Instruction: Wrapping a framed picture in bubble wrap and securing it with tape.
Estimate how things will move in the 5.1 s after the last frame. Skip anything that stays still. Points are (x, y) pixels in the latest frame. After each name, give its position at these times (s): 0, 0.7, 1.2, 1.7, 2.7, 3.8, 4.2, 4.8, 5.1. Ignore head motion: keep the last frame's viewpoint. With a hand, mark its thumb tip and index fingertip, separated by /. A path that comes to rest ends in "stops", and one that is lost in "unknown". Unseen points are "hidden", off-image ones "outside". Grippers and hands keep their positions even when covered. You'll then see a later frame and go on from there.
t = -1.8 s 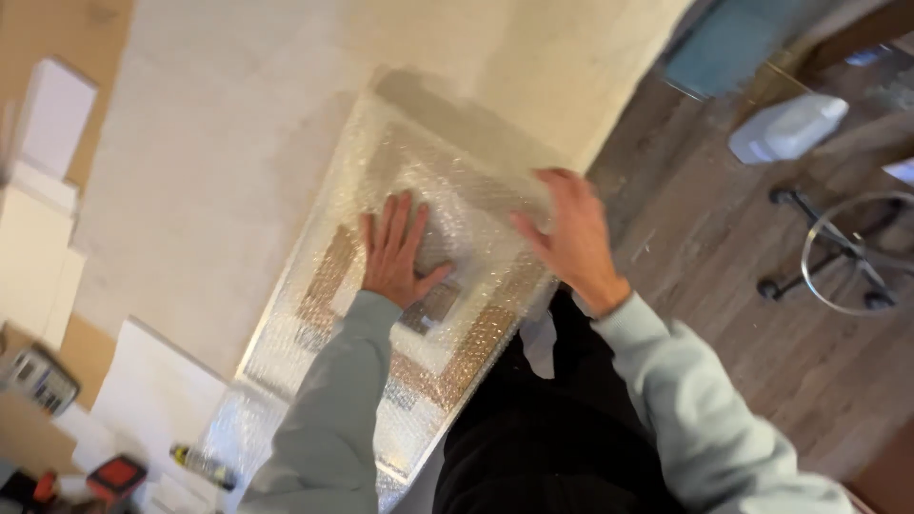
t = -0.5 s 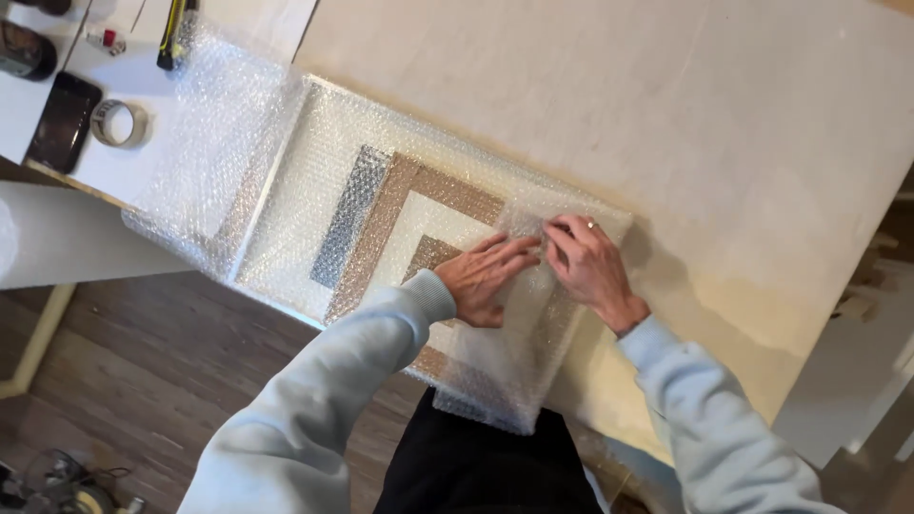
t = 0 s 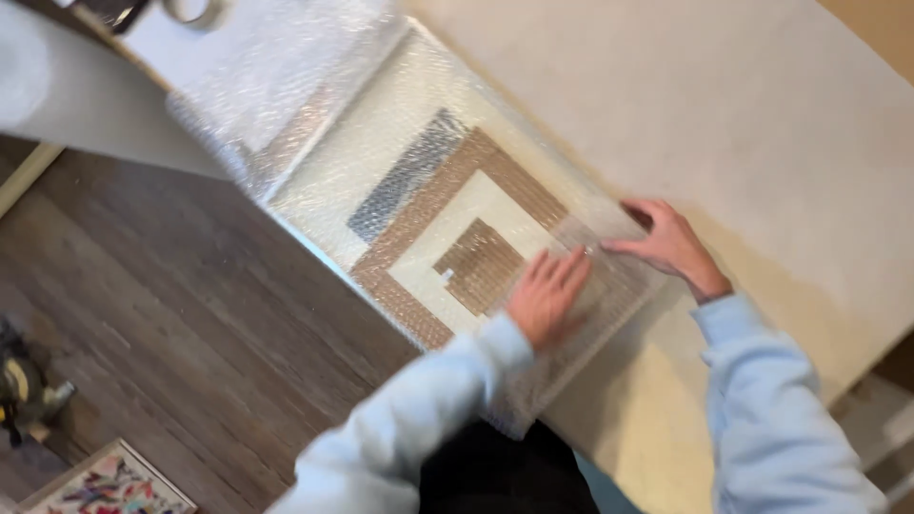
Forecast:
bubble-wrapped framed picture: (436, 214) (439, 216) (436, 220) (437, 235) (418, 241) (433, 228) (429, 225) (445, 234) (442, 233)
left hand: (577, 320)/(584, 266) (483, 396)/(462, 386) (440, 386)/(429, 368) (468, 375)/(452, 340) (512, 384)/(518, 362) (537, 373)/(546, 364) (528, 398)/(539, 378) (539, 442)/(531, 435) (530, 437)/(525, 425)
right hand: (608, 242)/(627, 198) (604, 239)/(628, 197) (603, 235)/(630, 191) (592, 246)/(613, 193) (576, 390)/(550, 380) (594, 384)/(583, 379) (601, 398)/(597, 392) (595, 399)/(595, 391) (595, 406)/(594, 395)

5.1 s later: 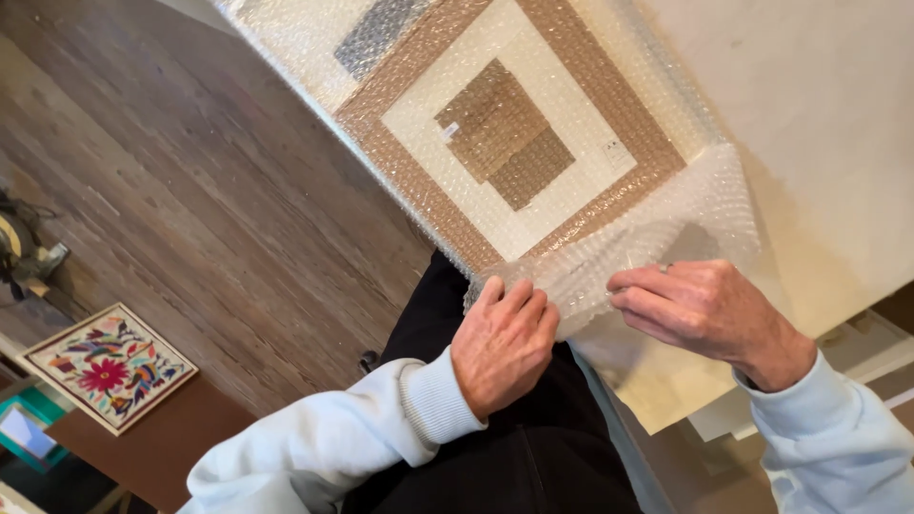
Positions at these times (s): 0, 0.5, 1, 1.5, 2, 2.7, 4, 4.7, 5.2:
bubble-wrapped framed picture: (471, 93) (461, 92) (461, 105) (455, 109) (440, 104) (433, 96) (423, 96) (426, 89) (444, 98)
left hand: (546, 340)/(543, 326) (512, 375)/(513, 342) (488, 375)/(475, 364) (476, 363)/(476, 349) (436, 283)/(422, 275) (434, 282)/(423, 274) (435, 277)/(424, 270) (432, 279)/(422, 272) (438, 272)/(425, 269)
right hand: (625, 312)/(628, 299) (620, 317)/(623, 304) (617, 311)/(613, 300) (593, 287)/(592, 273) (492, 193)/(504, 180) (656, 74)/(649, 71) (572, 183)/(535, 168) (670, 144)/(682, 136) (655, 124)/(661, 105)

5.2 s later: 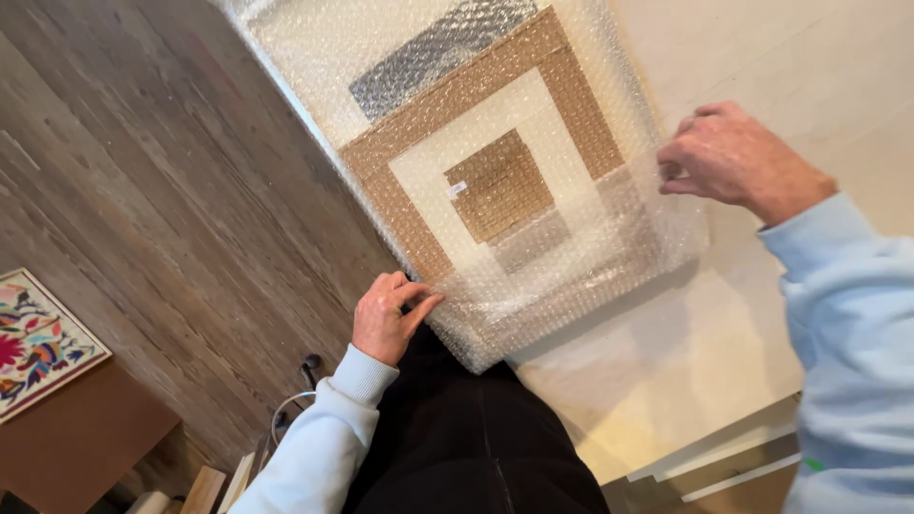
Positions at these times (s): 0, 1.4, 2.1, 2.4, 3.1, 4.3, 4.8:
bubble-wrapped framed picture: (471, 128) (485, 151) (511, 142) (490, 164) (455, 166) (694, 115) (684, 106)
left hand: (440, 300)/(426, 295) (641, 255)/(658, 197) (549, 366)/(512, 307) (489, 339)/(422, 294) (459, 328)/(418, 301) (455, 103)/(461, 62) (471, 95)/(460, 52)
right hand: (666, 190)/(673, 174) (661, 237)/(666, 209) (684, 201)/(712, 185) (678, 204)/(716, 190) (659, 202)/(676, 199) (576, 308)/(573, 311) (578, 293)/(587, 314)

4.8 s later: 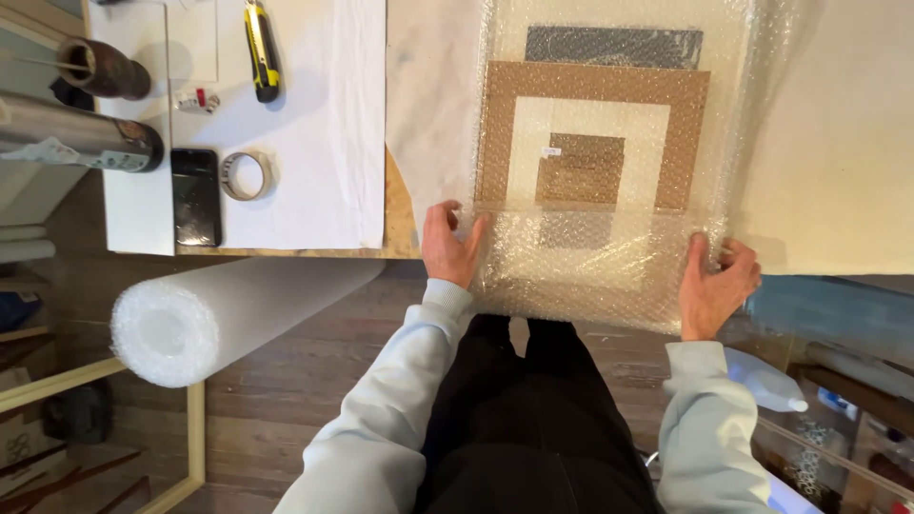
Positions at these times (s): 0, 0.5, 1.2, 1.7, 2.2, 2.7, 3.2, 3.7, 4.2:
bubble-wrapped framed picture: (600, 121) (594, 124) (545, 122) (459, 137) stops
roll of masking tape: (247, 176) (247, 176) (247, 176) (216, 178) (211, 229) (184, 248) (195, 249) (188, 271) (296, 298)
strip of masking tape: hidden hidden hidden hidden hidden (276, 241) (287, 250) (276, 287) (358, 301)
left hand: (484, 218)/(455, 205) (477, 226)/(459, 214) (460, 220)/(435, 207) (255, 192)/(221, 170) (217, 258)/(208, 237) (205, 284)/(213, 229) (212, 293)/(235, 255) (221, 296)/(209, 289) (310, 311)/(314, 307)
right hand: (694, 239)/(720, 244) (696, 234)/(712, 242) (675, 228)/(693, 240) (664, 252)/(660, 258) (256, 241)/(251, 207) (330, 232)/(330, 218) (341, 252)/(343, 236) (336, 294)/(338, 281) (390, 301)/(399, 288)

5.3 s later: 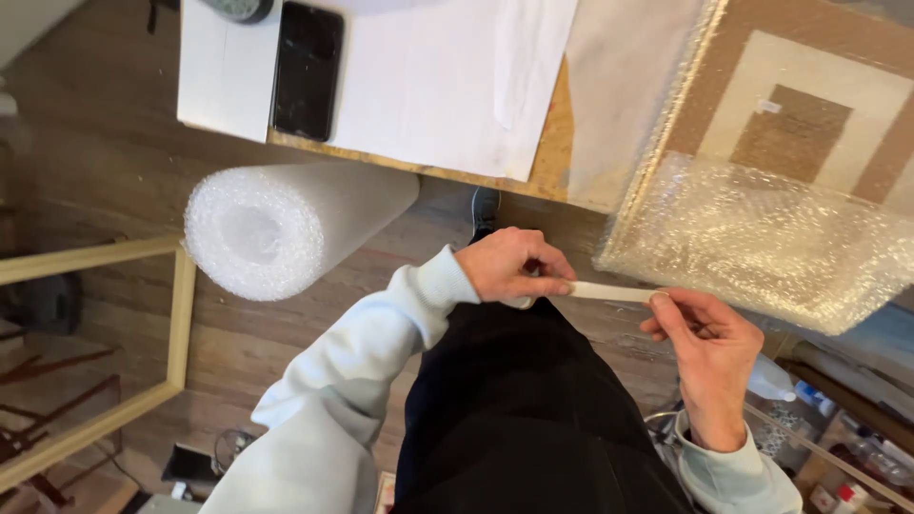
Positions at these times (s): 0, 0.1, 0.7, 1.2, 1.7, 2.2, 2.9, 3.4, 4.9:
bubble-wrapped framed picture: (793, 121) (793, 121) (793, 121) (793, 121) (793, 121) (793, 121) (793, 121) (793, 121) outside
roll of masking tape: (520, 291) (522, 295) (548, 338) (555, 358) (521, 339) (554, 341) (605, 344) (729, 391) hidden
strip of masking tape: (611, 293) (616, 300) (639, 412) (631, 430) hidden hidden hidden hidden hidden
left hand: (563, 296)/(567, 286) (567, 307)/(570, 296) (596, 418)/(619, 403) (597, 438)/(630, 425) (532, 300)/(537, 300) (504, 212)/(497, 190) (581, 345)/(591, 321) (675, 363)/(673, 358) (688, 236)/(641, 213)
right hand: (662, 301)/(662, 292) (669, 308)/(670, 300) (639, 412)/(659, 402) (627, 429)/(649, 420) (574, 351)/(583, 348) (566, 357)/(571, 354) (590, 349)/(607, 323) (696, 387)/(703, 356) (698, 173)/(675, 68)

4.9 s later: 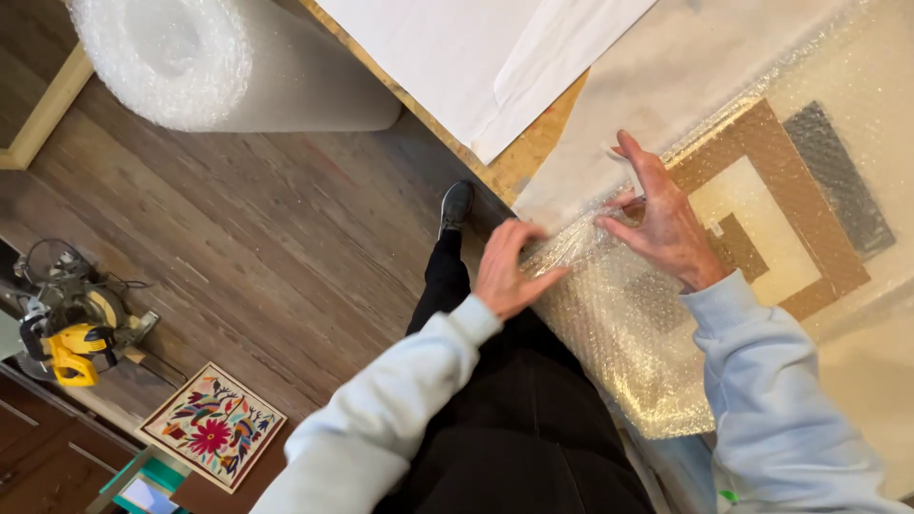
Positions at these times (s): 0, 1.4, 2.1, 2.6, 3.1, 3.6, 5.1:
bubble-wrapped framed picture: (764, 236) (610, 253) (621, 265) (624, 274) (607, 273) (598, 271) (612, 236)
strip of masking tape: hidden (537, 234) (557, 239) (550, 238) (542, 233) hidden (523, 252)
left hand: (566, 267)/(542, 232) (557, 258)/(518, 223) (556, 258)/(521, 226) (559, 255)/(529, 225) (551, 254)/(536, 236) (549, 256)/(537, 239) (529, 260)/(531, 239)
right hand: (597, 221)/(623, 129) (547, 239)/(532, 183) (551, 229)/(561, 215) (549, 224)/(552, 215) (541, 238)/(528, 215) (521, 247)/(530, 238) (529, 278)/(530, 268)

